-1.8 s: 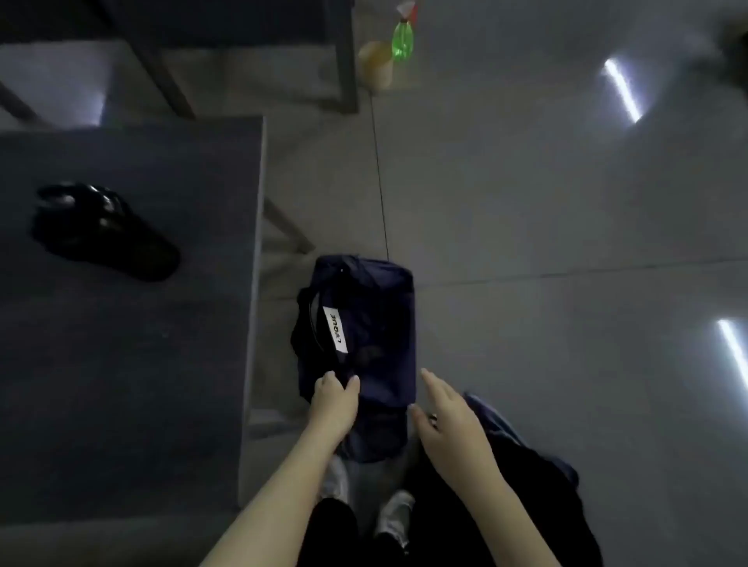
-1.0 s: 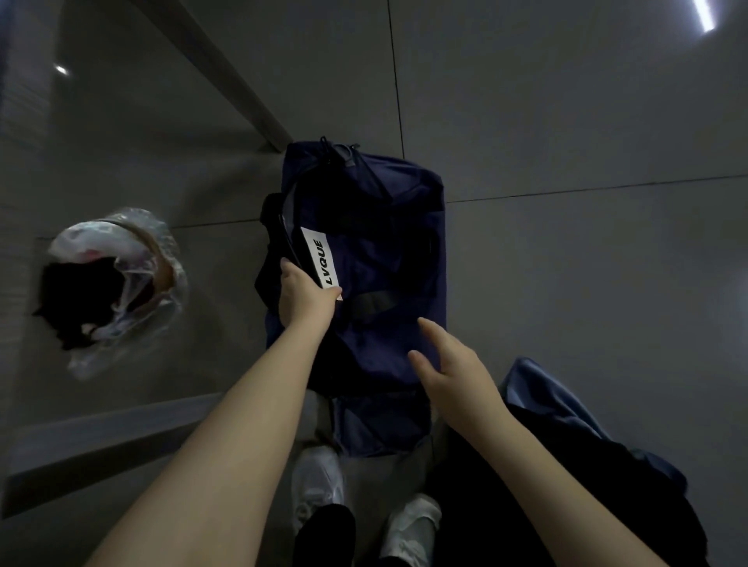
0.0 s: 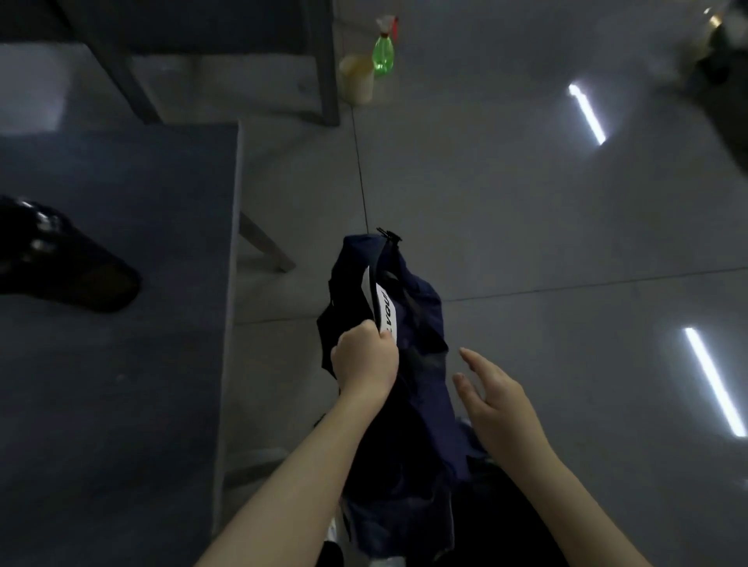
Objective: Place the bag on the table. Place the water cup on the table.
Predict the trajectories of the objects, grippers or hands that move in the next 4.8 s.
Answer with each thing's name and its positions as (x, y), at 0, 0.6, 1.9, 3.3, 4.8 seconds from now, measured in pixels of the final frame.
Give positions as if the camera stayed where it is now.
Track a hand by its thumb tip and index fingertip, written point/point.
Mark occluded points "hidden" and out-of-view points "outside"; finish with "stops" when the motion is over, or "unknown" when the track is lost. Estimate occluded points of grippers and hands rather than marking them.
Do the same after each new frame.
navy duffel bag with white label: (397, 380) outside outside outside outside
black shaker cup: (58, 257) (58, 257) (58, 257) (58, 257) outside
left hand: (381, 325)/(380, 341) outside unknown

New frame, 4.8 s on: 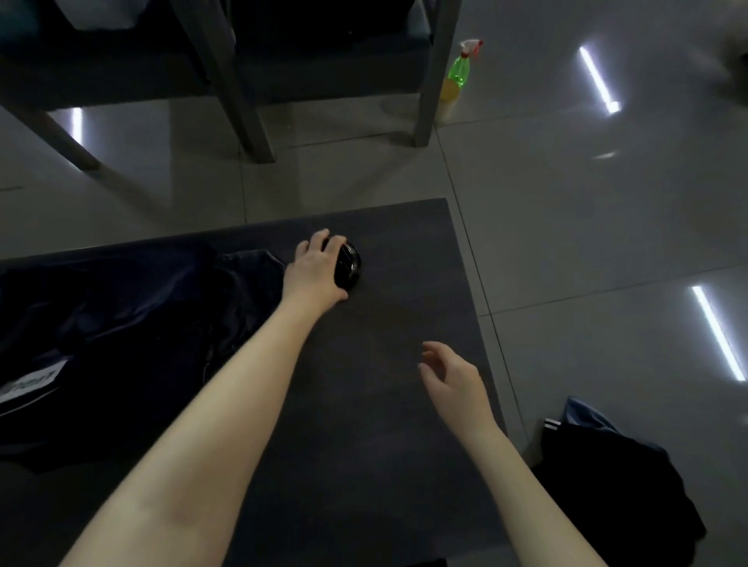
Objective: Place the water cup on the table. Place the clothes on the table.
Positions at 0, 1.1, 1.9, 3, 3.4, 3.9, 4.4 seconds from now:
black shaker cup: (342, 264) (315, 257) stops
pile of dark clothes: (619, 491) (619, 491) (619, 491) (610, 494) (620, 499) (635, 498) (702, 505)
left hand: (344, 296)/(340, 240) (557, 450)/(548, 434) (682, 537)/(656, 508) (612, 472)/(571, 438) (626, 482)/(603, 458) (638, 477)/(617, 455) (711, 484)/(667, 450)
right hand: (422, 363)/(424, 340) (629, 530)/(629, 509) outside (637, 498)/(663, 507) (649, 500)/(651, 499) (667, 497)/(656, 491) (746, 506)/(726, 494)

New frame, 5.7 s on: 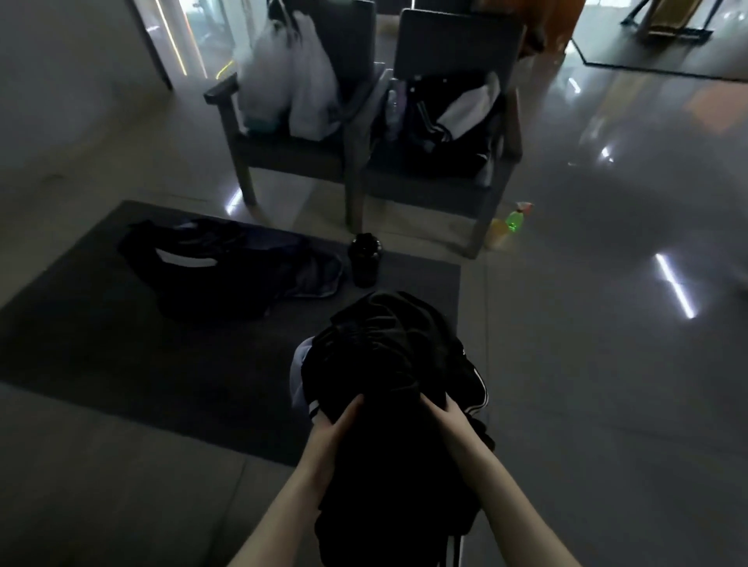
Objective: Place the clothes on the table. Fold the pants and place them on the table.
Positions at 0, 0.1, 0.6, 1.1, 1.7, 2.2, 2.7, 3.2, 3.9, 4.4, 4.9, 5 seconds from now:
pile of dark clothes: (395, 409) (346, 392) (194, 342) (172, 346) (169, 337) (154, 348) stops
black shorts with white stripes: hidden hidden hidden hidden hidden (168, 330) (151, 324) (144, 297) (249, 341) (320, 381) (325, 388) (325, 391)
left hand: (366, 399)/(349, 380) (311, 381)/(307, 369) (150, 318)/(163, 323) (111, 323)/(106, 337) (139, 331)/(110, 322) (108, 343)/(98, 362) (92, 339)/(88, 339) (151, 319)/(152, 302) (240, 348)/(248, 325) (313, 393)/(312, 373) (309, 399)/(311, 383) (310, 400)/(313, 383)
right hand: (410, 391)/(412, 379) (359, 376)/(362, 368) (200, 317)/(210, 318) (183, 310)/(222, 301) (156, 322)/(194, 311) (164, 327)/(191, 316) (158, 320)/(179, 308) (156, 282)/(152, 301) (292, 354)/(292, 350) (391, 410)/(398, 403) (362, 380)/(368, 386) (371, 378)/(375, 389)

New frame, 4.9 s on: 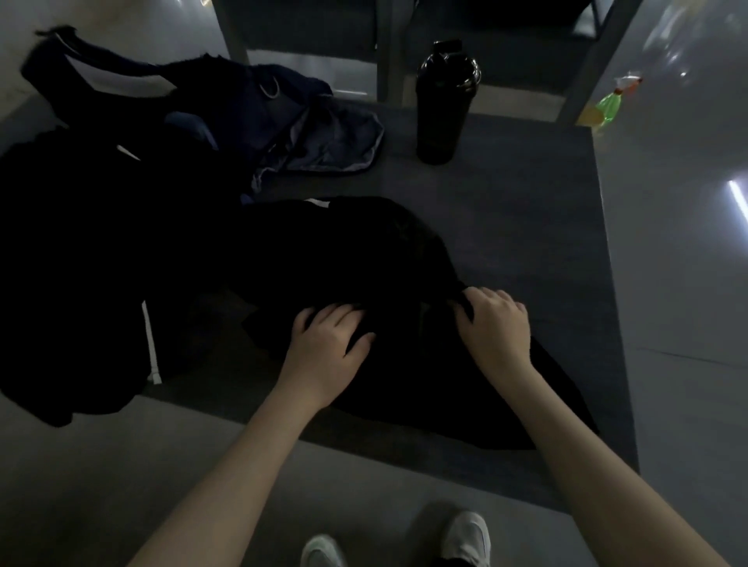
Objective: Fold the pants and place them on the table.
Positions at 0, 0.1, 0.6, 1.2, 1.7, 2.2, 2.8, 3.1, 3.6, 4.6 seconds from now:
black shorts with white stripes: (392, 316) (392, 317) (439, 398) (438, 351) (441, 343) (427, 332) (431, 319) (436, 318) (452, 321) (461, 335)
left hand: (369, 331)/(365, 308) (370, 334)/(368, 309) (392, 386)/(382, 387) (377, 261)/(363, 251) (372, 242)/(363, 224) (366, 238)/(355, 210) (382, 283)/(363, 252) (365, 270)/(342, 245) (374, 347)/(365, 338) (359, 369)/(284, 336)
right hand: (455, 302)/(465, 310) (472, 297)/(483, 314) (592, 383)/(581, 383) (577, 265)/(586, 272) (567, 240)/(575, 251) (486, 252)/(495, 228) (504, 275)/(533, 251) (511, 297)/(535, 267) (513, 359)/(535, 322) (509, 393)/(529, 357)

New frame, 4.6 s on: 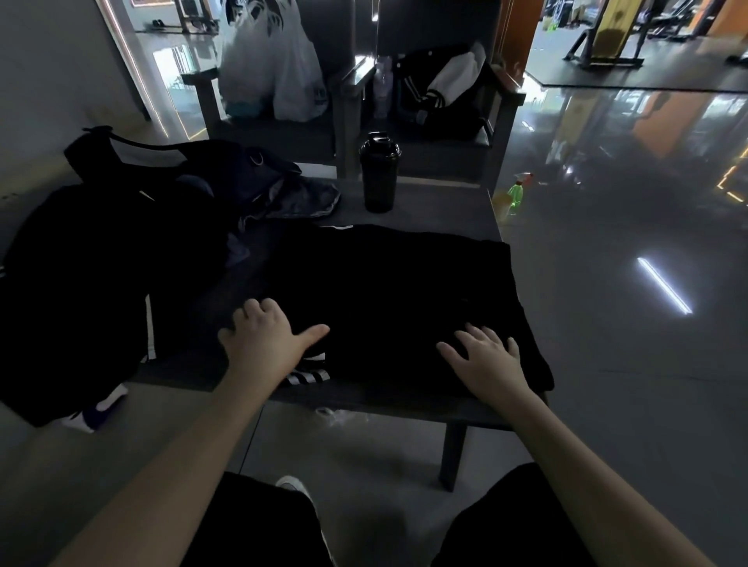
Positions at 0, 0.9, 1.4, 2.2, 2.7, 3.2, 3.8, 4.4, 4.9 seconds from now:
black shorts with white stripes: (403, 310) (399, 309) (399, 309) (396, 310) (383, 313) (393, 312) (396, 317) (395, 315) (396, 328)
left hand: (325, 323)/(265, 309) (263, 370)/(266, 312) (296, 319)/(287, 305) (275, 320)/(273, 322) (222, 342)/(199, 353) (285, 360)/(266, 323) (283, 399)/(270, 356) (219, 341)/(247, 333) (228, 383)/(246, 368)
right hand: (441, 342)/(456, 323) (446, 358)/(464, 325) (385, 301)/(387, 288) (319, 255)/(317, 251) (313, 255)/(316, 245) (335, 328)/(343, 297) (446, 412)/(464, 364) (520, 397)/(507, 381) (505, 430)/(504, 396)

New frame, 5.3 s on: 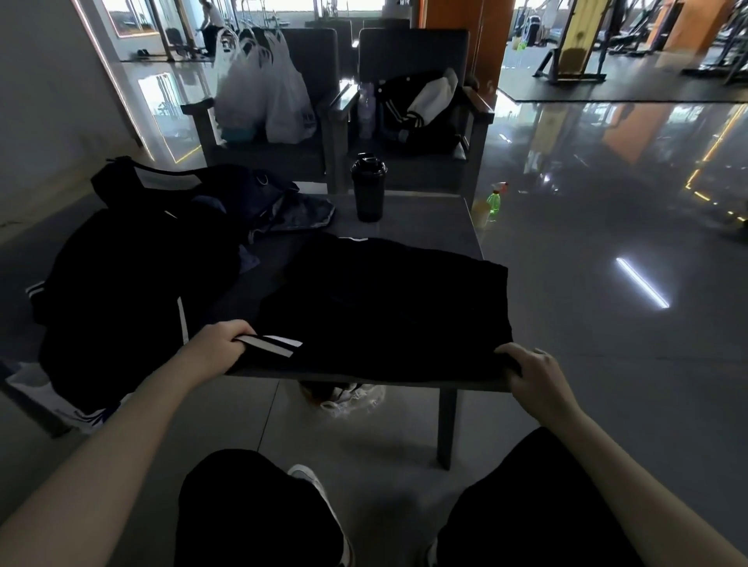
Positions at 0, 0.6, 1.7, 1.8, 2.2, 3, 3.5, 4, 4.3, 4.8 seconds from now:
black shorts with white stripes: (386, 313) (382, 296) (368, 326) (365, 328) (362, 307) (352, 295) (350, 299) (363, 302) (368, 301) (370, 309)
left hand: (241, 341)/(258, 342) (274, 253)/(269, 253) (280, 290)/(274, 301) (273, 290)/(271, 300) (272, 247)/(272, 251) (253, 243)/(258, 250) (252, 249)/(249, 256) (292, 277)/(266, 276) (308, 264)/(296, 252) (309, 264)/(299, 258)
right hand: (510, 366)/(496, 357) (496, 291)/(502, 299) (478, 288)/(489, 291) (473, 292)/(482, 293) (477, 259)/(483, 263) (453, 254)/(453, 257) (462, 264)/(463, 265) (474, 275)/(487, 277) (420, 278)/(420, 261) (424, 259)/(436, 257)

